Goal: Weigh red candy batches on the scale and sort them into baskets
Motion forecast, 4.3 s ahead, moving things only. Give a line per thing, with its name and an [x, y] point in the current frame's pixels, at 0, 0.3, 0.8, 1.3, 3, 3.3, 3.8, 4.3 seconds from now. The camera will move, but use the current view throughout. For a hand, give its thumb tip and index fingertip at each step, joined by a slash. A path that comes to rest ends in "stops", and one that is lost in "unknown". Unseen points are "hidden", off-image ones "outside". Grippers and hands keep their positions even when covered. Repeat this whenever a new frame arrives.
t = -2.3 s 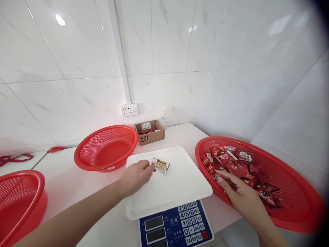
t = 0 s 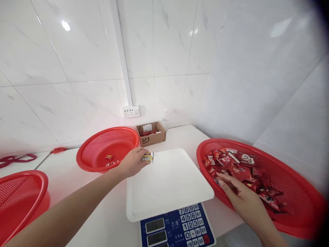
yellow and white snack packet: [147, 158] [135, 147] [127, 152] [118, 159] stops
small red wrapped candy: hidden hidden hidden [171, 175] [159, 174] stops
left hand: [149, 161]/[150, 155] [136, 150]/[137, 145] [127, 164]/[128, 156] [149, 179]/[152, 168] [152, 181]/[157, 172] stops
right hand: [220, 181]/[216, 175] [220, 181]/[216, 175] [220, 181]/[217, 176] [175, 170]/[173, 160] [215, 176]/[216, 175] unknown

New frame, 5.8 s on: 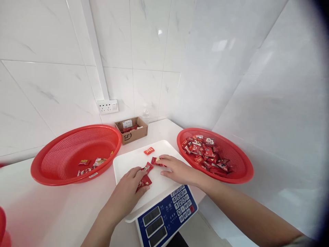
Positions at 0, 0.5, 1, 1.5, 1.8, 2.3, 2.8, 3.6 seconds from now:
handful of red candy packets: [149, 173] [152, 182] [151, 174] [151, 175] [149, 175] [150, 175] [152, 173] [150, 175]
left hand: [147, 184]/[149, 173] [148, 193]/[156, 183] [141, 179]/[144, 171] [142, 175]/[144, 170] [157, 187]/[158, 177] [163, 199]/[163, 183] [151, 192]/[153, 181] [152, 191]/[150, 169]
right hand: [162, 173]/[154, 163] [158, 186]/[150, 172] [165, 187]/[155, 173] [158, 188]/[151, 177] [161, 189]/[153, 178] [169, 173]/[157, 169] [157, 163]/[150, 155] [157, 166]/[150, 162]

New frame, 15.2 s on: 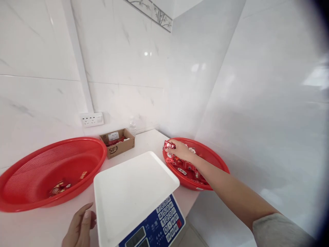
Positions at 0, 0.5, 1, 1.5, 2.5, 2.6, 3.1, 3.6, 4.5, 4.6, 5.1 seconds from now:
handful of red candy packets: [170, 145] [137, 168] [134, 174] [129, 177] [124, 183] [124, 183] [136, 193] [134, 193] [136, 192] stops
left hand: [91, 211]/[91, 206] [89, 212]/[93, 207] [89, 212]/[93, 207] [90, 212]/[95, 207] [92, 211]/[96, 207] [92, 212]/[96, 208] [88, 212]/[93, 208] [89, 212]/[94, 208] [88, 213]/[93, 209] [87, 213]/[92, 210] [90, 214]/[94, 212]
right hand: [166, 149]/[167, 147] [137, 164]/[135, 159] [145, 162]/[138, 154] [134, 184]/[132, 175] [116, 199]/[116, 193] [111, 198]/[110, 187] [130, 176]/[128, 170] [130, 182]/[125, 178] [187, 179]/[185, 176] [187, 179]/[187, 179] [188, 179]/[187, 182]

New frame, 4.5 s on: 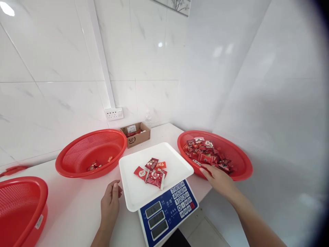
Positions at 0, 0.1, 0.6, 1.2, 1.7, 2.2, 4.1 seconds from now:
small orange-red candy: hidden hidden hidden hidden [195, 140] [163, 168] [163, 168]
red plastic basket with label: [18, 213] [18, 213] [18, 213] [18, 213] [18, 213] [18, 213] outside
left hand: [117, 183]/[120, 183] [117, 184]/[119, 183] [118, 185]/[120, 186] [117, 183]/[119, 183] [119, 181]/[120, 184] [107, 184]/[109, 185] [56, 211]/[51, 203]
right hand: [201, 168]/[200, 166] [202, 168]/[201, 169] [202, 168]/[202, 171] [194, 153]/[193, 150] [193, 139]/[194, 141] [169, 161]/[164, 158] [177, 172]/[175, 168]

